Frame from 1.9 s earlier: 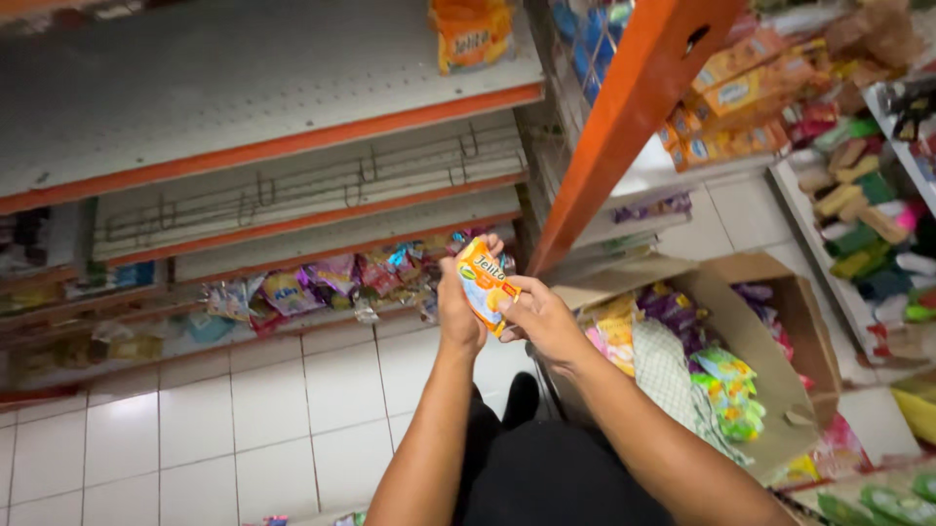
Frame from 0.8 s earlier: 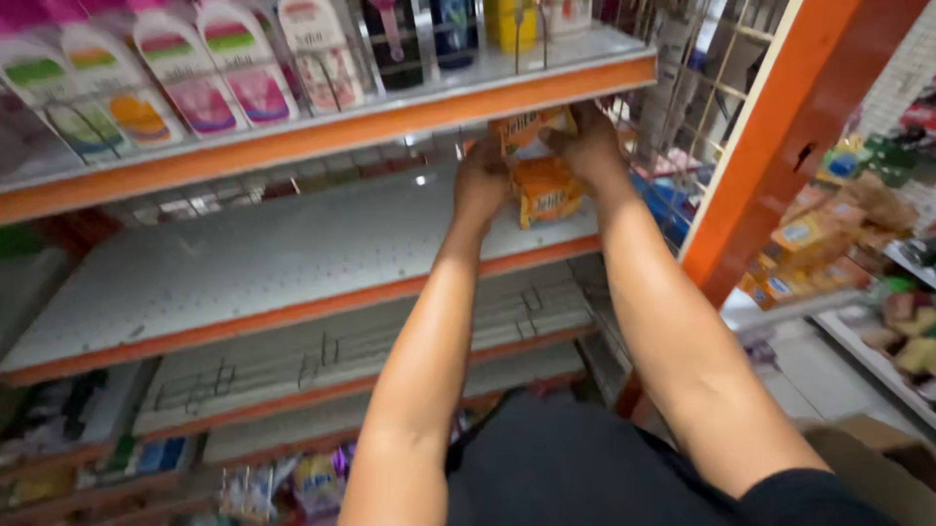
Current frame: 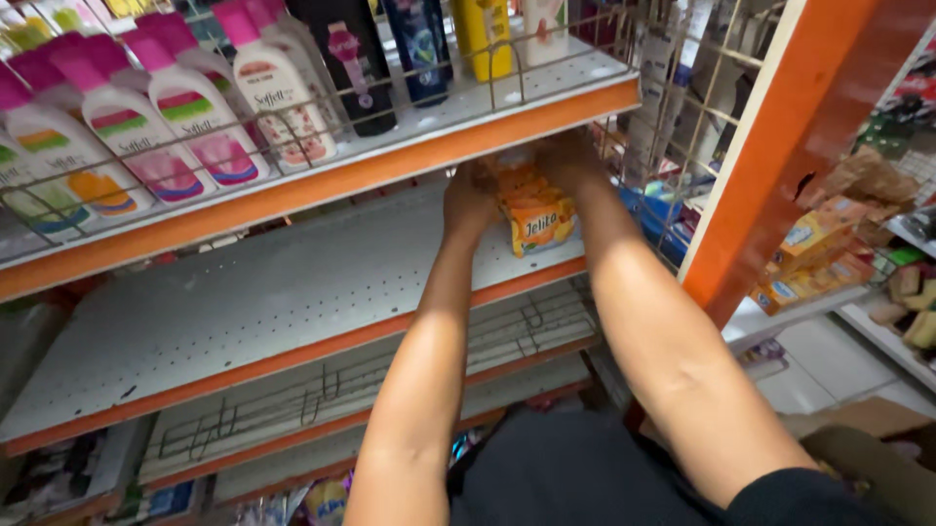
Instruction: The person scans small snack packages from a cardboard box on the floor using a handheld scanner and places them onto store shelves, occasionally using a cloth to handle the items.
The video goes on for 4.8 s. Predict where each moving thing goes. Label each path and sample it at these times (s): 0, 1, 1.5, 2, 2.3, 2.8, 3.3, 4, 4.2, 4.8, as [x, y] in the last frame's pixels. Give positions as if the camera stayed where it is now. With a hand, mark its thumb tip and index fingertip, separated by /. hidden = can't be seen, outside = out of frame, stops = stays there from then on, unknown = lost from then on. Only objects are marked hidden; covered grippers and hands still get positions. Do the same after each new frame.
orange Jelita packet: hidden [697, 507] [697, 507] [697, 507] hidden hidden hidden outside outside outside
left hand: [489, 172]/[484, 160] [659, 505]/[655, 501] outside outside/[739, 515] outside/[717, 516] [771, 511]/[749, 508] outside outside outside outside
right hand: [538, 152]/[543, 118] outside outside outside outside outside outside outside outside outside

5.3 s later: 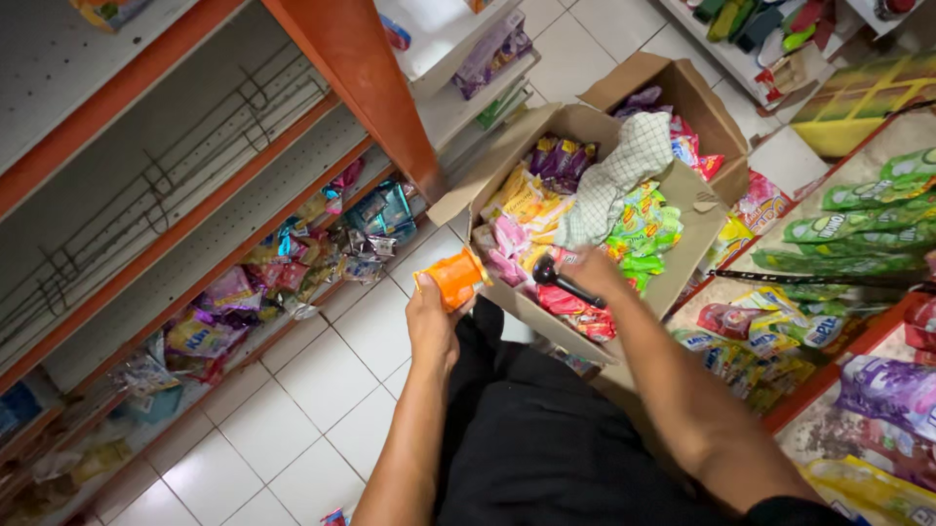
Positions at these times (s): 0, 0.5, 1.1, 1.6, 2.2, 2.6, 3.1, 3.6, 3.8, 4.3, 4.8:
orange Jelita packet: [453, 278] [461, 278] [463, 250] [465, 248] [467, 272] [446, 285] hidden hidden hidden [434, 282] [361, 282]
green and white checked cloth: [617, 178] [617, 178] [617, 178] [617, 178] [617, 178] [617, 158] [491, 321] [476, 319] [480, 295] [547, 240] [555, 268]
black handheld barcode scanner: [563, 281] [552, 277] [537, 275] [536, 272] [559, 294] [546, 300] stops
left hand: [421, 274]/[447, 266] [427, 276]/[448, 269] [427, 253]/[453, 245] [422, 250]/[453, 244] [435, 273]/[451, 275] [414, 291]/[430, 293] [437, 282]/[450, 278] [456, 301]/[460, 287] [438, 304]/[448, 288] [381, 268]/[411, 273] [313, 253]/[357, 250]
right hand: [562, 269]/[579, 253] [563, 298]/[565, 286] [539, 311]/[537, 298] [536, 310]/[531, 302] [568, 306]/[573, 290] [560, 220]/[581, 203] [536, 284]/[521, 276] [451, 268]/[469, 233] [469, 238]/[472, 231] [525, 210]/[501, 208] [517, 260]/[529, 229]

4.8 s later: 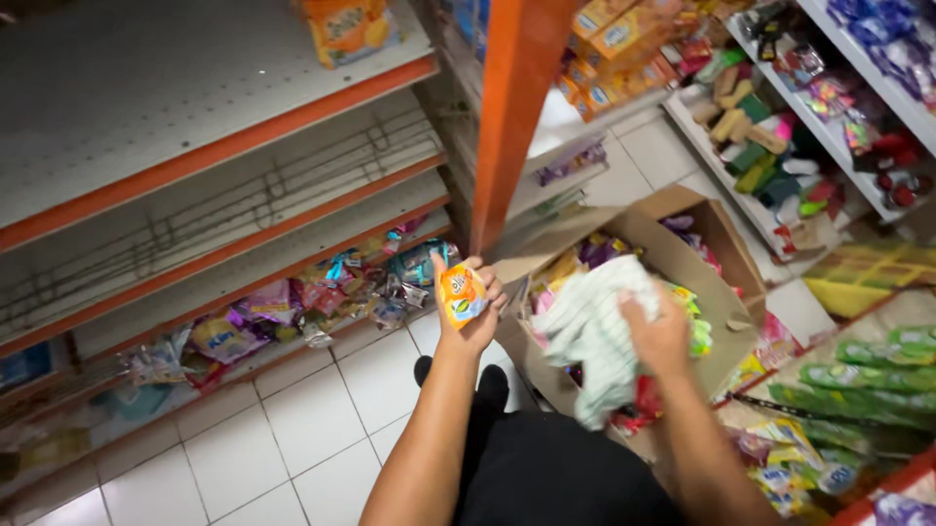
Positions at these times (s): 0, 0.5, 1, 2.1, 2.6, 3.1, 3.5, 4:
orange Jelita packet: [462, 294] [449, 283] [361, 324] outside outside hidden hidden hidden
green and white checked cloth: [600, 333] [600, 289] [600, 289] [600, 289] [600, 289] [600, 289] [600, 289] [636, 304]
left hand: [433, 258]/[475, 262] [402, 242]/[464, 243] [305, 255]/[362, 256] outside outside [382, 250]/[388, 262] [427, 347]/[426, 361] [552, 318]/[549, 317]
right hand: [615, 299]/[626, 276] [478, 274]/[474, 245] [362, 315]/[362, 294] outside outside [492, 314]/[489, 314] [608, 306]/[620, 297] [716, 298]/[716, 286]

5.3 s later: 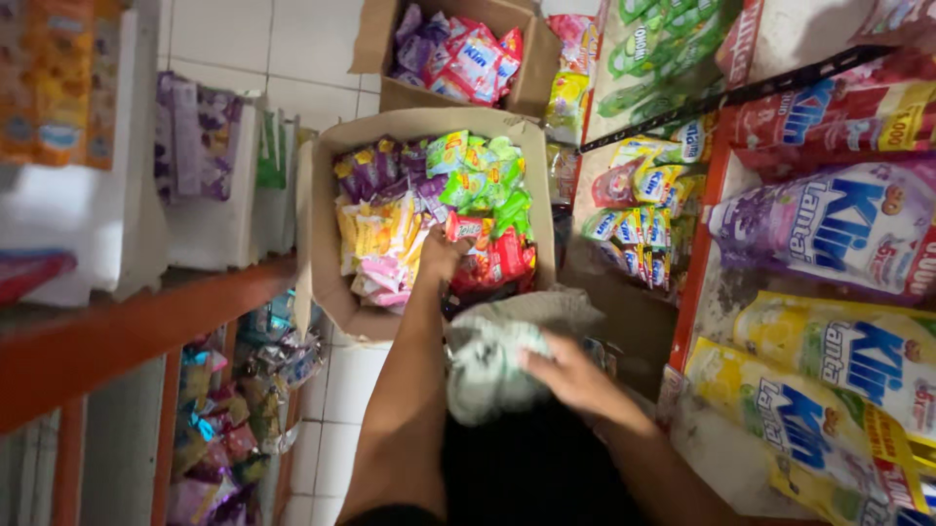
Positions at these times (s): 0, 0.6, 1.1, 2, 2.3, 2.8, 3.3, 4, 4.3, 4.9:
red Jelita packet: [467, 234] hidden hidden [414, 429] [393, 430] [382, 481] outside outside outside outside
green and white checked cloth: [497, 358] [439, 340] [459, 379] [462, 430] [447, 421] [436, 447] outside outside outside outside
left hand: [471, 240]/[462, 230] [435, 343]/[436, 320] [439, 375]/[428, 365] [436, 441]/[439, 414] [415, 443]/[415, 417] [397, 496]/[407, 473] outside outside outside outside
right hand: [521, 358]/[506, 344] [432, 311]/[436, 287] [456, 385]/[448, 368] [450, 457]/[441, 432] [425, 447]/[420, 427] [423, 475]/[425, 453] outside outside outside outside

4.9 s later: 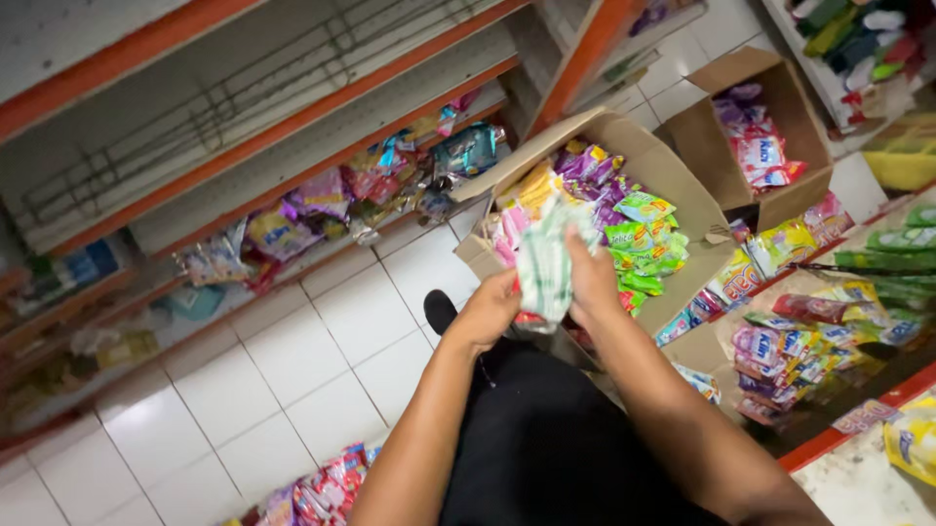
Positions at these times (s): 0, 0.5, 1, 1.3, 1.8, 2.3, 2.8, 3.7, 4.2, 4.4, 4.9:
red Jelita packet: [526, 316] [441, 308] [347, 299] [303, 325] [369, 306] [420, 326] [479, 299] [482, 267] [410, 254] [376, 230] [344, 98]
green and white checked cloth: [550, 263] [469, 286] [389, 329] [394, 356] [401, 340] [576, 270] [579, 190] stops
black handheld barcode scanner: [648, 273] [648, 273] [648, 273] [648, 273] [648, 273] [603, 288] [559, 302] [536, 304] [572, 281] [558, 272] hidden
left hand: [534, 293]/[550, 272] [446, 298]/[455, 287] [336, 316]/[360, 279] [264, 329]/[310, 283] [358, 324]/[381, 311] [391, 301]/[424, 291] [464, 278]/[478, 275] [468, 227]/[469, 248] [369, 233]/[422, 219] [334, 214]/[390, 183] [327, 102]/[333, 89]
right hand: [569, 228]/[550, 228] [480, 262]/[465, 257] [381, 340]/[372, 323] [391, 357]/[389, 342] [387, 359]/[371, 342] [631, 207]/[654, 198] [551, 315]/[564, 302] [537, 333]/[531, 301] [555, 300]/[565, 286] [536, 265]/[554, 244] [357, 117]/[366, 73]

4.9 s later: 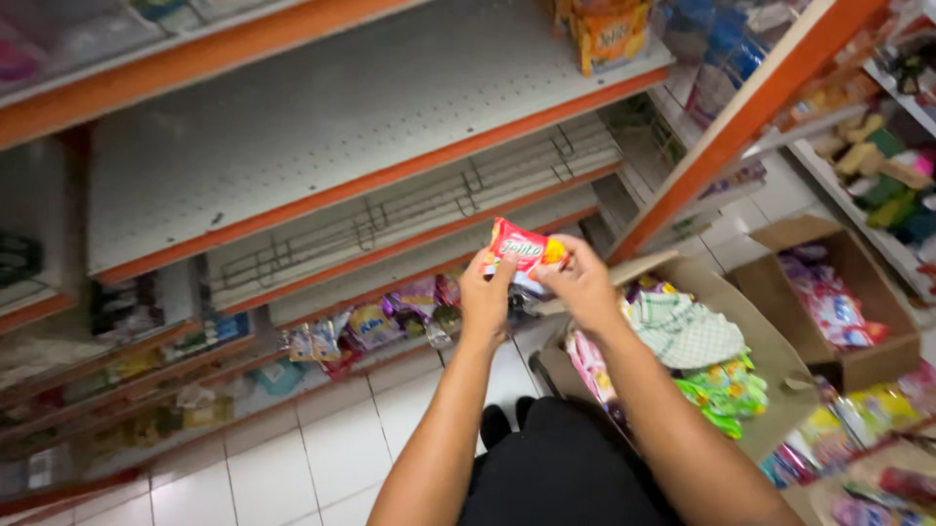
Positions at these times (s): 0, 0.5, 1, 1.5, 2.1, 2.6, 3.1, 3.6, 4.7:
red Jelita packet: [524, 254] [517, 77] outside outside hidden hidden hidden hidden hidden
left hand: [511, 256]/[512, 245] [507, 86]/[492, 77] [479, 50]/[452, 21] [468, 29]/[442, 8] [464, 28]/[440, 10] [468, 38]/[451, 23] [579, 245]/[577, 240] [651, 368]/[647, 366] [657, 349]/[650, 350]
right hand: [535, 270]/[543, 238] [532, 95]/[544, 42] outside outside outside outside [697, 347]/[691, 347] [694, 352]/[697, 335] [686, 373]/[686, 374]

